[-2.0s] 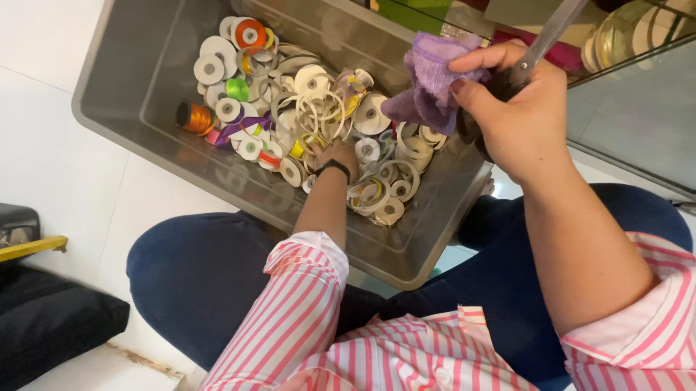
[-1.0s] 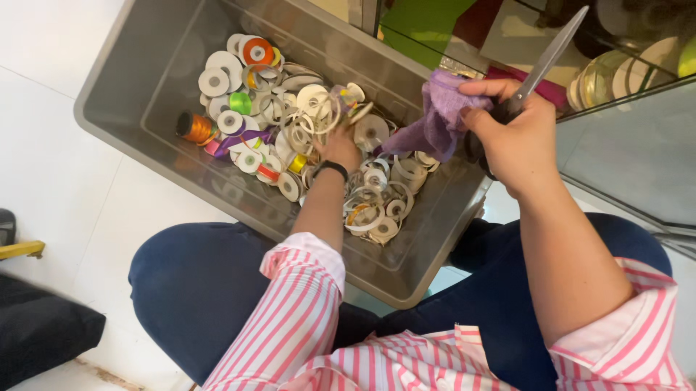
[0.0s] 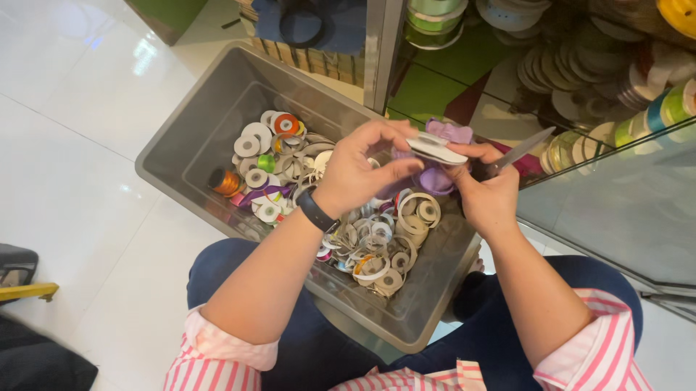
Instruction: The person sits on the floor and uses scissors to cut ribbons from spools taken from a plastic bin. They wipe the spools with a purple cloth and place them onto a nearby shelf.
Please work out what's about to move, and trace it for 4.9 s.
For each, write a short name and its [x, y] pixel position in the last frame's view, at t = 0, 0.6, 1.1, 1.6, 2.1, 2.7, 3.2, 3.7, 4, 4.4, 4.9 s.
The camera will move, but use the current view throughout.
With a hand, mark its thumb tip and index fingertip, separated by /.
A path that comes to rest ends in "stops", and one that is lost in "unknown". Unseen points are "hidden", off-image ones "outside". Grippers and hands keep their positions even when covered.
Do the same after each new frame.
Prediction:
black-handled scissors: [495, 167] [491, 168] [485, 171] [489, 172] [480, 177] [486, 175] [444, 140] [436, 165] [375, 137] [377, 133] [396, 139]
purple cloth: [437, 163] [425, 170] [390, 158] [368, 216] [375, 239] stops
white spool with thin yellow ribbon: [436, 150] [445, 128] [436, 132] [433, 138] [425, 141] [447, 119] [493, 121] [488, 155] [465, 160] [453, 183] [454, 159]
left hand: [422, 172]/[407, 156] [439, 188]/[401, 133] [377, 145]/[386, 137] [390, 217]/[386, 178] [396, 161]/[429, 141] [441, 207]/[442, 178] [409, 180]/[410, 151] [429, 216]/[407, 147] [440, 189]/[433, 161] [445, 182]/[443, 164] [438, 198]/[414, 164]
right hand: [441, 162]/[451, 150] [467, 150]/[466, 153] [452, 159]/[453, 165] [453, 164]/[452, 167] [465, 182]/[458, 148] [475, 176]/[474, 125] [514, 148]/[522, 128] [480, 168]/[532, 160] [462, 176]/[507, 154] [459, 192]/[476, 143] [460, 167]/[467, 151]

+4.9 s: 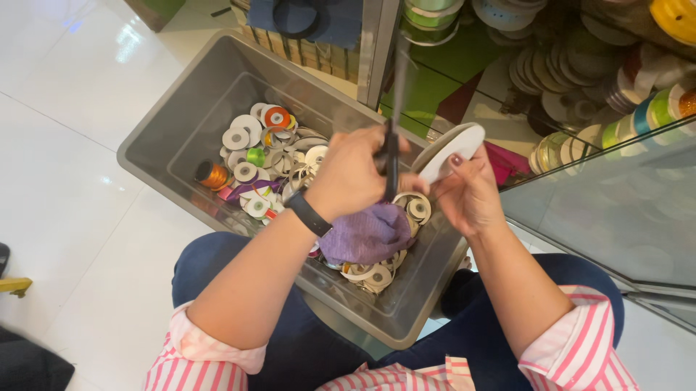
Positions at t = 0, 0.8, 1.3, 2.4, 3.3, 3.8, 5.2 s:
black-handled scissors: [393, 133] [406, 159] [416, 158] [415, 154] [411, 153] [410, 161] [412, 152]
white spool with thin yellow ribbon: [449, 155] [470, 148] [477, 149] [463, 154] [465, 159] [457, 169] [463, 151]
left hand: [434, 194]/[409, 158] [373, 201]/[374, 180] [368, 192]/[376, 190] [373, 193]/[379, 181] [371, 191]/[380, 164] [371, 189]/[381, 168] [376, 197]/[384, 181]
right hand: [455, 163]/[462, 147] [465, 152]/[499, 142] [471, 152]/[506, 142] [451, 161]/[479, 143] [440, 168]/[452, 162] [436, 186]/[445, 169] [441, 166]/[462, 145]

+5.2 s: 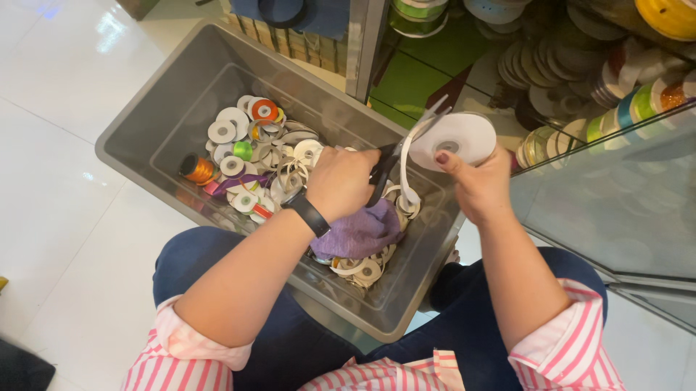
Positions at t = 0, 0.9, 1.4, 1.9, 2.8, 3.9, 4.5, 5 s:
white spool with thin yellow ribbon: [452, 143] [452, 152] [447, 162] [448, 153] [457, 154] [456, 144] [455, 150] [443, 159]
left hand: [365, 190]/[374, 175] [359, 188]/[368, 183] [356, 177]/[364, 179] [360, 176]/[370, 168] [358, 183]/[364, 176] [373, 187]/[378, 179] [358, 179]/[367, 170] [356, 167]/[368, 156]
right hand: [431, 159]/[451, 138] [434, 165]/[447, 156] [429, 173]/[440, 161] [430, 171]/[445, 156] [429, 162]/[440, 156] [441, 145]/[453, 137] [433, 161]/[442, 156] [419, 178]/[429, 161]

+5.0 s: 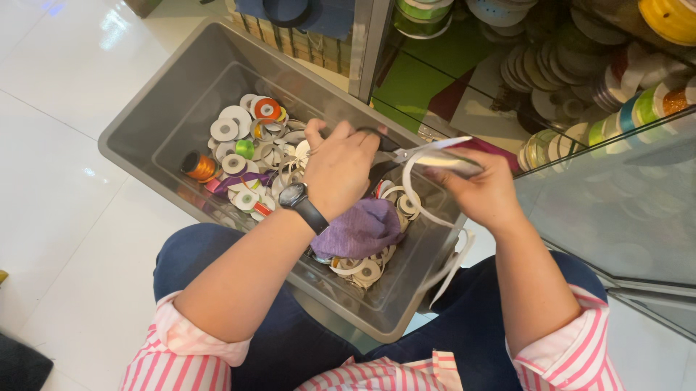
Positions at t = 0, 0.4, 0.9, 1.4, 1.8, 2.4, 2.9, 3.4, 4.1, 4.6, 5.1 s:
black-handled scissors: [400, 155] [400, 159] [412, 160] [378, 111] [390, 123] [418, 159] [417, 156] [416, 154] [409, 154] [404, 153] [402, 155]
white spool with thin yellow ribbon: [447, 162] [446, 168] [449, 162] [427, 143] [449, 156] [474, 145] [471, 146] [464, 148] [454, 156] [447, 160] [444, 163]
left hand: [360, 168]/[372, 158] [365, 157]/[374, 158] [370, 161]/[372, 169] [415, 168]/[405, 154] [434, 185]/[416, 141] [429, 219]/[399, 181] [421, 212]/[392, 186] [422, 212]/[389, 184] [393, 200]/[373, 181] [370, 189]/[371, 175] [366, 180]/[371, 167]
right hand: [423, 180]/[433, 164] [420, 178]/[431, 167] [437, 174]/[430, 160] [426, 180]/[427, 134] [443, 166]/[452, 150] [479, 152]/[477, 130] [472, 152]/[476, 134] [458, 156]/[470, 142] [443, 164]/[459, 156] [422, 169]/[441, 155] [423, 179]/[438, 160]

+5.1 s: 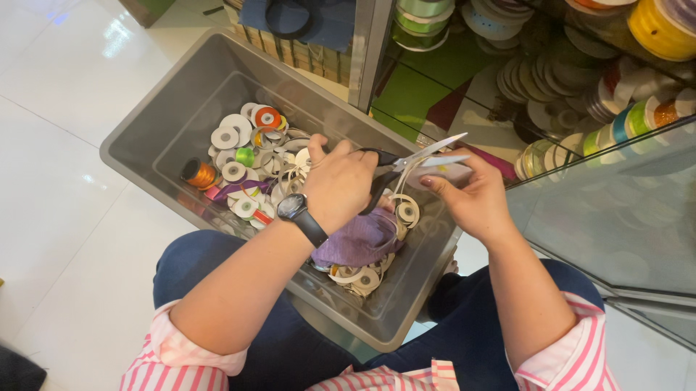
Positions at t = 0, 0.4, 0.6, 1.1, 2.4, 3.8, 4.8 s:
black-handled scissors: [400, 164] [402, 161] [395, 152] [393, 139] [401, 171] [378, 125] [303, 96]
white spool with thin yellow ribbon: [442, 172] [442, 170] [447, 166] [455, 161] [457, 157] [415, 160] hidden
left hand: [364, 188]/[369, 175] [366, 190]/[367, 184] [401, 219]/[378, 155] [413, 216]/[382, 156] [389, 221]/[366, 211] [405, 180]/[392, 157] [354, 129]/[347, 120]
right hand: [421, 188]/[435, 169] [425, 181]/[441, 162] [431, 175]/[446, 158] [450, 166]/[454, 154] [448, 165]/[465, 153] [419, 179]/[430, 147] outside

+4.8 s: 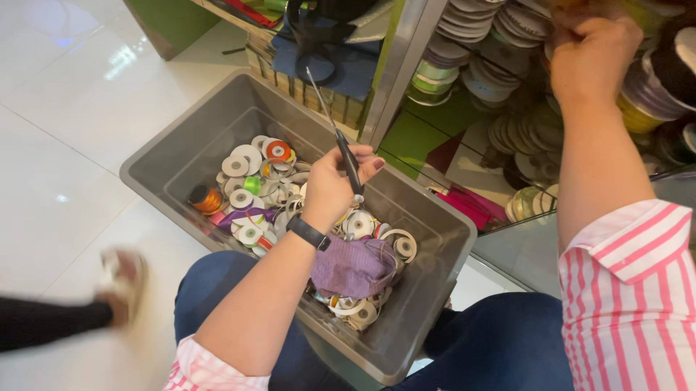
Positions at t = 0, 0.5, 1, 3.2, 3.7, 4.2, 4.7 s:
black-handled scissors: [339, 137] [345, 140] [343, 162] [376, 261] [383, 275] stops
purple cloth: [353, 266] [353, 266] [343, 262] [529, 229] [522, 230] [509, 224] [511, 205]
white spool with orange ribbon: [360, 225] [360, 225] [360, 225] [360, 225] [360, 225] [369, 227] [384, 224]
left hand: [383, 168]/[374, 160] [381, 169]/[373, 161] [370, 169]/[364, 160] [356, 270]/[352, 266] [372, 250]/[369, 253] [375, 228]/[362, 216] [394, 228]/[380, 215]
right hand: [571, 32]/[562, 21] [470, 154]/[476, 164] [342, 272]/[343, 269] [576, 208]/[539, 201] [581, 215]/[569, 200] [569, 212]/[553, 196] [566, 194]/[569, 192]

